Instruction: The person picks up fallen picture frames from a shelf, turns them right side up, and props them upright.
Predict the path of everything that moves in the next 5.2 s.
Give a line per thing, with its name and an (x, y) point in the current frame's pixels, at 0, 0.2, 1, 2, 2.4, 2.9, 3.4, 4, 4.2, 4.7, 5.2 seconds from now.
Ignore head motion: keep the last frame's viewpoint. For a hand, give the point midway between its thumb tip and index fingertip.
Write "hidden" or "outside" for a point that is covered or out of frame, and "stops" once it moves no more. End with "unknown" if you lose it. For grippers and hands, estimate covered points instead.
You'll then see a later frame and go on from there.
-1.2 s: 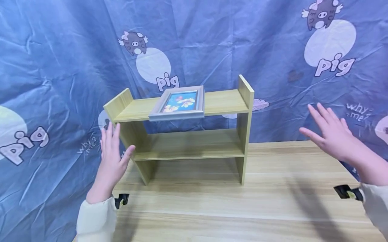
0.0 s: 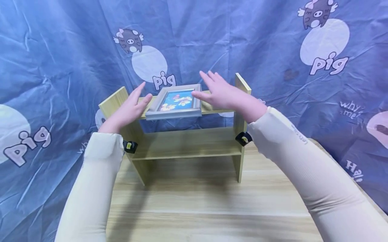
gray picture frame with bird and blossom picture: (176, 101) (176, 101) (177, 101) (176, 92) (175, 81) (174, 74) (172, 71) (172, 71) (174, 71) (177, 71) (181, 72)
left hand: (150, 86) (152, 88) (160, 100) (158, 91) (153, 84) (153, 84) (152, 86) (155, 87) (158, 88) (164, 91) (172, 92)
right hand: (201, 81) (198, 87) (197, 100) (198, 91) (200, 78) (201, 72) (201, 71) (204, 70) (206, 70) stops

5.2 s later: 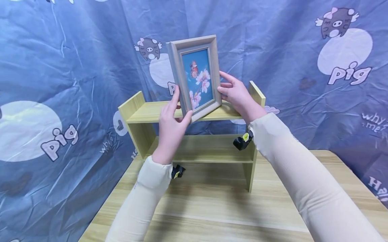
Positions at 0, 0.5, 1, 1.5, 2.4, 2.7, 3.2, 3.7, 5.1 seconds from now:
left hand: (188, 98) (196, 99) (184, 101) (190, 105) (184, 103) (179, 99) (175, 94) (176, 97) (179, 92)

